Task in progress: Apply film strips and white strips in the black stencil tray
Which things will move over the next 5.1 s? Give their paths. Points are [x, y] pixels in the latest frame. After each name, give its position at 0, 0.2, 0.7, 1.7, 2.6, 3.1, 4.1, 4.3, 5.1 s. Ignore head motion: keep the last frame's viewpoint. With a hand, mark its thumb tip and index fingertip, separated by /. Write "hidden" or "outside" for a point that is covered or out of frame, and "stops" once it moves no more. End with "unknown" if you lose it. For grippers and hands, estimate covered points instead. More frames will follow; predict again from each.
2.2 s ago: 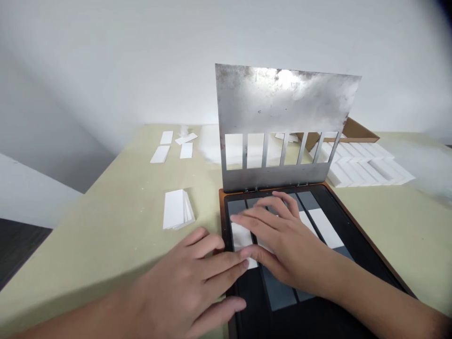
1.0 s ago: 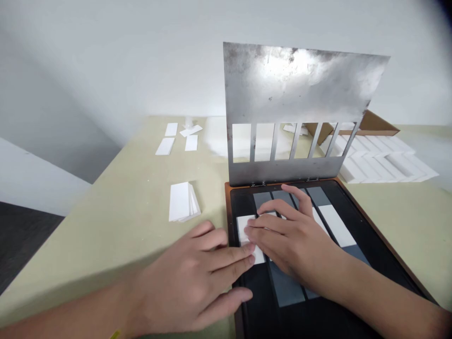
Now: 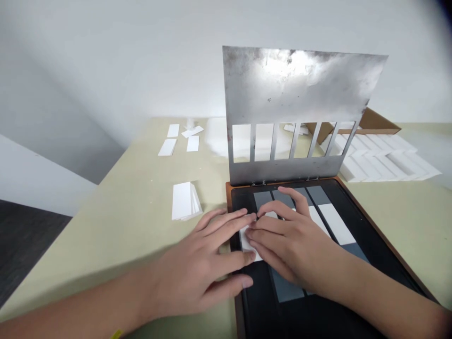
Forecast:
translucent film strip: [249, 238] [251, 238] [254, 229] stops
translucent film strip: [275, 247] [275, 247] [275, 247] [279, 233] stops
left hand: [244, 272]/[255, 261] [245, 273]/[254, 261] [264, 269]/[263, 267] [266, 302]/[281, 279] [284, 336]/[277, 262] [273, 300]/[274, 246] [268, 325]/[284, 271] [269, 308]/[280, 256] [267, 319]/[286, 271]
right hand: [255, 240]/[248, 240] [260, 249]/[276, 263] [276, 241]/[277, 238] [277, 260]/[269, 228] [277, 268]/[262, 212] [280, 241]/[262, 213] [287, 232]/[258, 217] [289, 234]/[258, 218] [276, 229]/[256, 217]

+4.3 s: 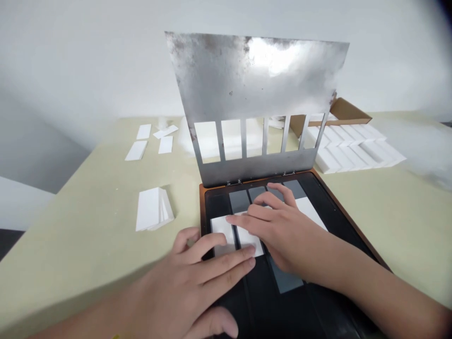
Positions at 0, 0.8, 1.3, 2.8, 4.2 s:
translucent film strip: [249, 236] [249, 237] [248, 236] [248, 235] [254, 226]
left hand: [238, 319]/[251, 261] [234, 332]/[256, 277] [238, 312]/[249, 250] [236, 300]/[250, 249] [271, 266]/[278, 239]
right hand: [263, 235]/[230, 223] [250, 232]/[229, 221] [249, 226]/[229, 218] [256, 226]/[245, 229] [283, 232]/[275, 233]

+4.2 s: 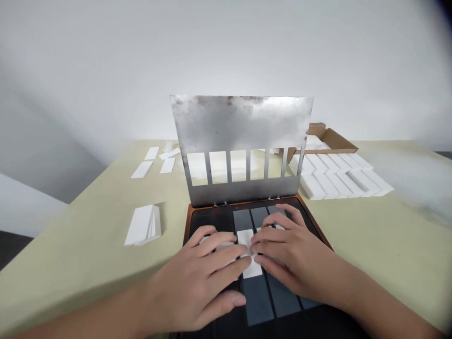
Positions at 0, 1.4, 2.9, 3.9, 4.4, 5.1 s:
left hand: [242, 293]/[253, 265] outside/[253, 326] [241, 292]/[249, 277] [246, 292]/[258, 266] [238, 281]/[255, 267] [239, 284]/[254, 268]
right hand: [260, 259]/[253, 259] [254, 281]/[248, 245] [249, 259]/[245, 243] [255, 241]/[246, 236] [261, 245]/[250, 247] [261, 246]/[250, 248]

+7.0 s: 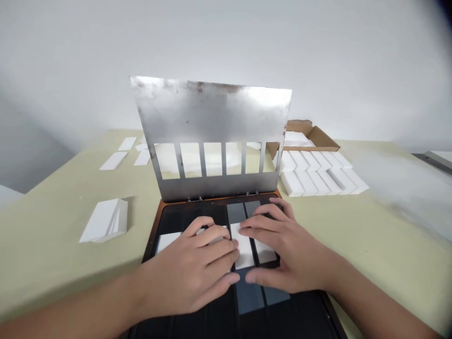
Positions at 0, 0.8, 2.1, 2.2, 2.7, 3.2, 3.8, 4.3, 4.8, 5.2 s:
left hand: [236, 272]/[242, 258] [243, 312]/[249, 282] [241, 304]/[250, 276] [240, 295]/[250, 269] [241, 279]/[248, 258] [236, 284]/[247, 259] [231, 275]/[246, 258] [234, 280]/[245, 258] [248, 278]/[240, 275] [267, 322]/[268, 293]
right hand: [247, 279]/[239, 236] [244, 245]/[240, 238] [240, 243]/[242, 237] [242, 238]/[243, 238] [238, 238]/[235, 212] [241, 234]/[237, 229] [252, 239]/[243, 247] [250, 239]/[241, 248] [272, 230]/[261, 209] [270, 262]/[261, 218]

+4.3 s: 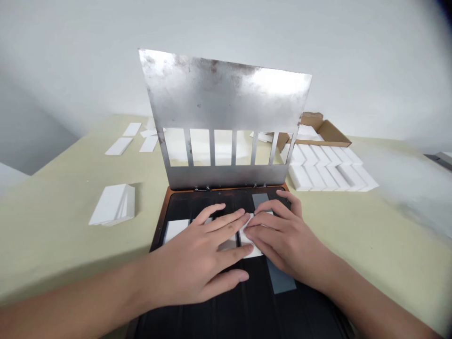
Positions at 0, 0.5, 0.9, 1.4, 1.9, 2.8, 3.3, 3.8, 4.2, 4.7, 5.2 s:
left hand: [243, 269]/[253, 249] [258, 267]/[248, 264] [276, 310]/[277, 283] [265, 298]/[275, 279] [247, 238]/[253, 208] [245, 264]/[260, 234] [239, 266]/[258, 247] [268, 266]/[253, 271] [292, 331]/[291, 296] [271, 306]/[286, 299] [271, 310]/[282, 305]
right hand: [258, 230]/[249, 239] [284, 222]/[273, 201] [277, 254]/[269, 210] [280, 252]/[270, 210] [274, 270]/[261, 254] [273, 262]/[260, 251] [275, 262]/[260, 253] [279, 256]/[263, 238] [277, 253]/[269, 212] [279, 249]/[269, 214] [281, 248]/[273, 208]

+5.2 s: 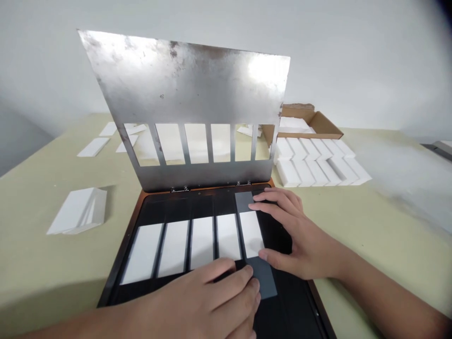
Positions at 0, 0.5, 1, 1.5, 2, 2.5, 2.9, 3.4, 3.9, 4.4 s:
left hand: [246, 324]/[259, 318] [249, 338]/[257, 318] [259, 337]/[262, 315] [259, 333]/[260, 311] [257, 338]/[258, 314] [257, 337]/[260, 315] [256, 336]/[259, 314] [252, 298]/[262, 274] [263, 320]/[270, 275] [258, 302]/[261, 256]
right hand: [262, 253]/[253, 210] [261, 257]/[248, 222] [260, 256]/[247, 222] [260, 256]/[248, 222] [259, 255]/[247, 222] [260, 256]/[248, 223] [259, 255]/[246, 223] [259, 278]/[246, 223] [253, 240]/[246, 223] [255, 242]/[245, 222]

